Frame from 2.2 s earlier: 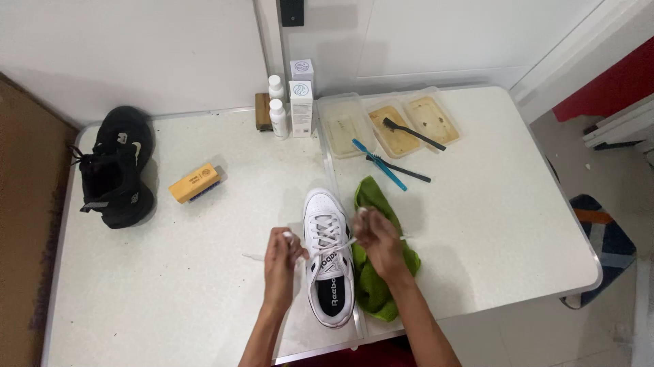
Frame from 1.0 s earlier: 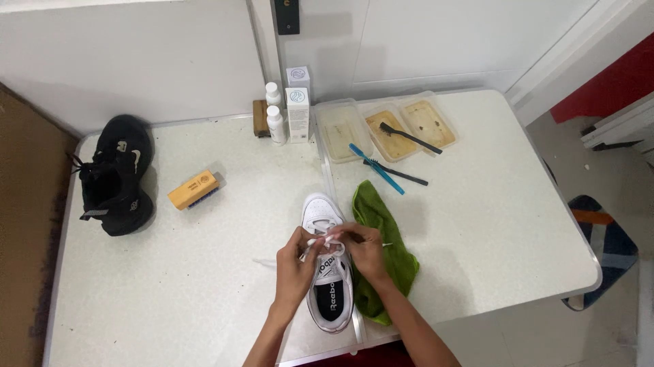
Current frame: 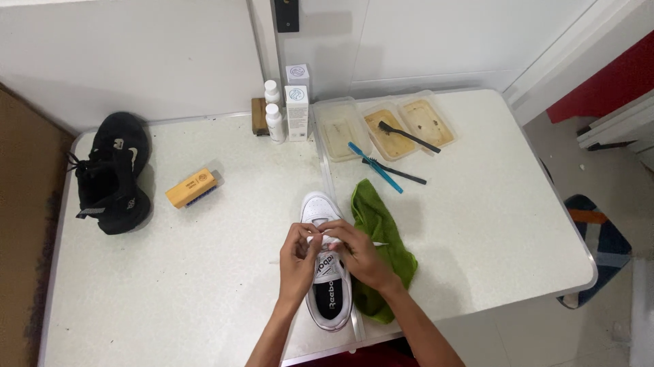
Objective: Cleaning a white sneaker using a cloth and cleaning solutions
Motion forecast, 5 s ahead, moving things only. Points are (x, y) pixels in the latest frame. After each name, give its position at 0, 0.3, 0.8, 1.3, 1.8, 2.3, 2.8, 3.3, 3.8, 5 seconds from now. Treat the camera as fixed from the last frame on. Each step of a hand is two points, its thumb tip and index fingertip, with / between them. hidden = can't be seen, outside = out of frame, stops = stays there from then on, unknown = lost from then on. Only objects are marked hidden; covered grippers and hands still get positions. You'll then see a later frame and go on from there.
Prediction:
blue toothbrush: (375, 167) (375, 167) (375, 167) (375, 167) (375, 167) (375, 167) (376, 168) (376, 166) (377, 163) (396, 139)
black toothbrush: (394, 171) (394, 171) (394, 171) (394, 171) (394, 171) (394, 171) (382, 174) (387, 173) (383, 180) (398, 184)
left hand: (321, 233)/(317, 244) (321, 236)/(317, 244) (302, 241)/(293, 247) (280, 244)/(280, 257) (326, 270)/(290, 220) (319, 269)/(304, 229) (355, 216)/(355, 212) (397, 176)/(389, 185) (387, 172)/(383, 179) (406, 180)/(401, 185)
right hand: (324, 244)/(319, 242) (341, 239)/(329, 232) (372, 227)/(361, 242) (373, 225)/(370, 243) (334, 268)/(335, 220) (357, 226)/(352, 212) (388, 188)/(392, 180) (391, 181)/(391, 178) (397, 171)/(397, 172) (414, 150)/(405, 163)

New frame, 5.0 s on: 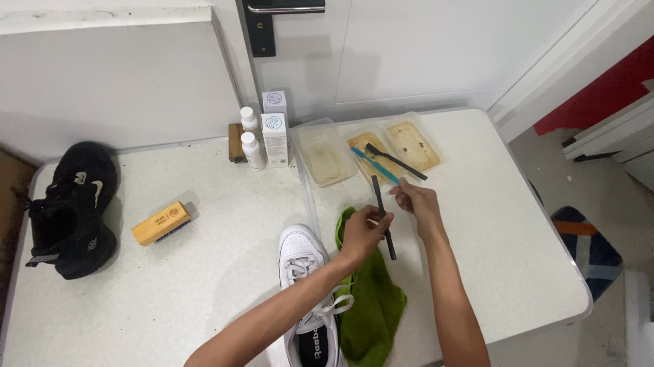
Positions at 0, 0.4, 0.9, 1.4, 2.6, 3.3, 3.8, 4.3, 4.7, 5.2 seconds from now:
blue toothbrush: (381, 168) (373, 154) (373, 153) (310, 176) (292, 166) (298, 171) stops
black toothbrush: (384, 217) (371, 199) (352, 180) (285, 185) (388, 154) (391, 161) stops
light wooden shoe brush: (161, 223) (161, 223) (161, 223) (161, 223) (161, 223) (161, 223) (161, 223) (200, 193) (211, 145) (221, 152)
left hand: (392, 213)/(387, 217) (380, 199)/(373, 199) (359, 193)/(349, 194) (298, 188)/(290, 188) (304, 186)/(290, 176) (310, 198)/(301, 182) (214, 222)/(191, 195) (210, 198)/(187, 188) (217, 152)/(203, 153) (285, 182)/(282, 179)
right hand: (400, 179)/(391, 192) (386, 169)/(379, 178) (394, 173)/(379, 181) (318, 198)/(314, 197) (400, 184)/(393, 178) (407, 173)/(405, 169) (400, 181)/(396, 179) (356, 233)/(350, 227) (354, 231)/(349, 227) (373, 270)/(381, 276)

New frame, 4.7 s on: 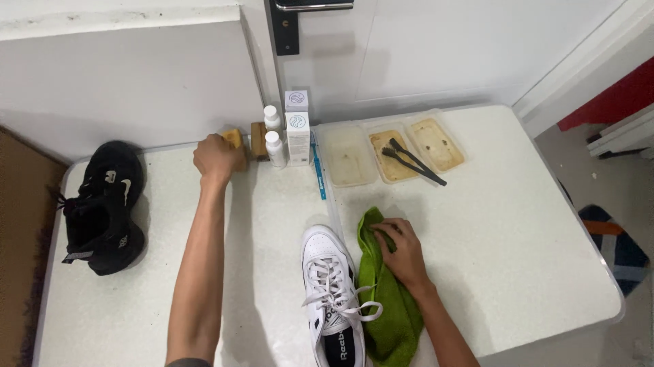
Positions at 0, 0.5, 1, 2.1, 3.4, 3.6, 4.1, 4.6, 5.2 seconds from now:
green cloth: (387, 292) (392, 293) (432, 285) (435, 240) (395, 249) (393, 247) (384, 254) stops
white box with blue logo: (298, 139) (298, 139) (298, 139) (298, 139) (298, 139) (298, 139) (298, 139) (298, 139) (312, 161)
left hand: (238, 149)/(225, 151) (311, 181)/(309, 177) (420, 238)/(406, 220) (374, 184)/(378, 180) (368, 206)/(361, 218) (375, 226)/(362, 215) (353, 224)/(348, 206) (304, 253)/(307, 247) (296, 271)/(299, 269)
right hand: (377, 229)/(372, 226) (396, 269)/(405, 275) (443, 269)/(443, 213) (515, 189)/(509, 180) (405, 244)/(412, 236) (361, 284)/(361, 259) (358, 258)/(362, 228) (339, 180)/(341, 172) (315, 169)/(320, 149)

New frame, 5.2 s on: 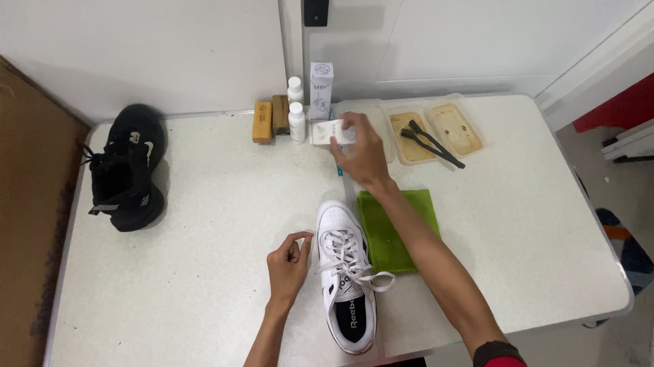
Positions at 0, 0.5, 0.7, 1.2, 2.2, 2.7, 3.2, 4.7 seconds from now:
white box with blue logo: (332, 133) (297, 142) (284, 140) (288, 155) (302, 154) (324, 102) hidden (326, 89)
pale lavender box: (321, 90) (321, 90) (321, 90) (321, 90) (359, 164) (431, 220) (422, 220) (424, 198)
left hand: (309, 240)/(312, 239) (309, 240)/(312, 239) (308, 240)/(312, 240) (310, 241)/(313, 240) (304, 161)/(311, 124) (327, 100)/(336, 67) (328, 98)/(357, 57) (370, 222)/(378, 195)
right hand: (334, 140)/(341, 120) (282, 153)/(293, 128) (274, 145)/(278, 122) (285, 111)/(288, 84) (367, 172)/(384, 139) (453, 237)/(469, 204) (429, 229)/(431, 196) (442, 208)/(457, 174)

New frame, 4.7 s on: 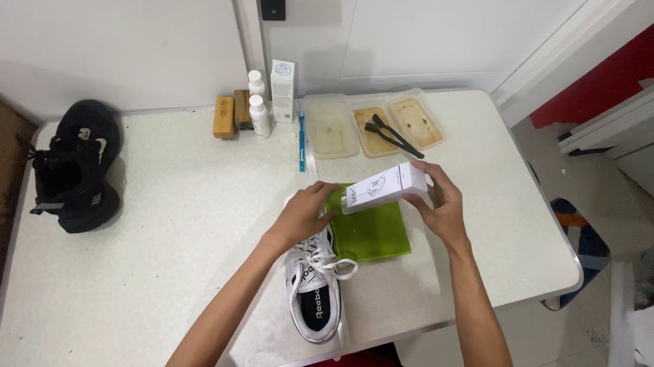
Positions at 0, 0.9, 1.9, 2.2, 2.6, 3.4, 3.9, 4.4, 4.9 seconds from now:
white Reebok sneaker: (312, 271) (312, 271) (312, 271) (312, 271) (312, 271) (312, 271) (313, 269) (303, 262) (292, 255)
pale lavender box: (384, 188) (436, 208) (288, 114) (287, 115) (286, 130) stops
white spray bottle: hidden (362, 209) (339, 222) (335, 225) (338, 216) (372, 229) (369, 220) (368, 234) (382, 233)
clear plastic bottle cap: hidden (335, 207) (319, 219) (307, 220) (314, 205) (222, 220) (275, 226) (260, 235) (250, 225)
left hand: (334, 214)/(341, 187) (335, 216)/(336, 203) (335, 229)/(332, 215) (327, 229)/(328, 214) (329, 217)/(329, 202) (228, 212)/(233, 213) (306, 260)/(289, 219) (287, 264)/(269, 234) (270, 250)/(259, 224)
right hand: (401, 196)/(413, 162) (458, 217)/(471, 190) (273, 145)/(300, 116) (275, 145)/(303, 118) (306, 152)/(323, 130) (381, 228)/(370, 196) (363, 228)/(364, 200) (356, 236)/(354, 217) (364, 229)/(375, 207)

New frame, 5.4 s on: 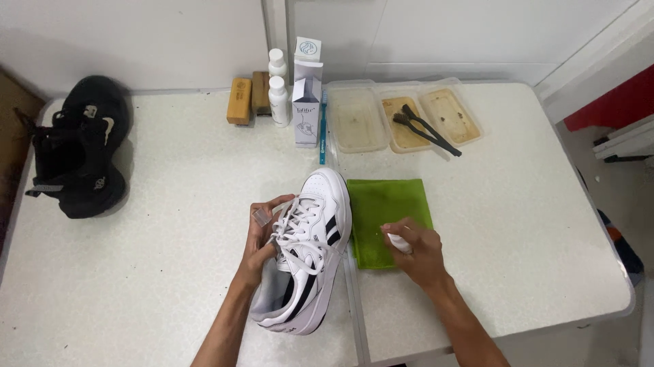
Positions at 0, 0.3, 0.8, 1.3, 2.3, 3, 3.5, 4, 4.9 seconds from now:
white spray bottle: (400, 242) (406, 238) (409, 241) (389, 264) (413, 221) (404, 213) (379, 220) (376, 260) (462, 189)
right hand: (384, 231)/(383, 225) (390, 227)/(397, 220) (396, 227)/(397, 224) (368, 260)/(364, 269) (398, 221)/(419, 199) (385, 218)/(406, 192) (362, 218)/(368, 196) (362, 256)/(356, 259) (437, 195)/(497, 174)

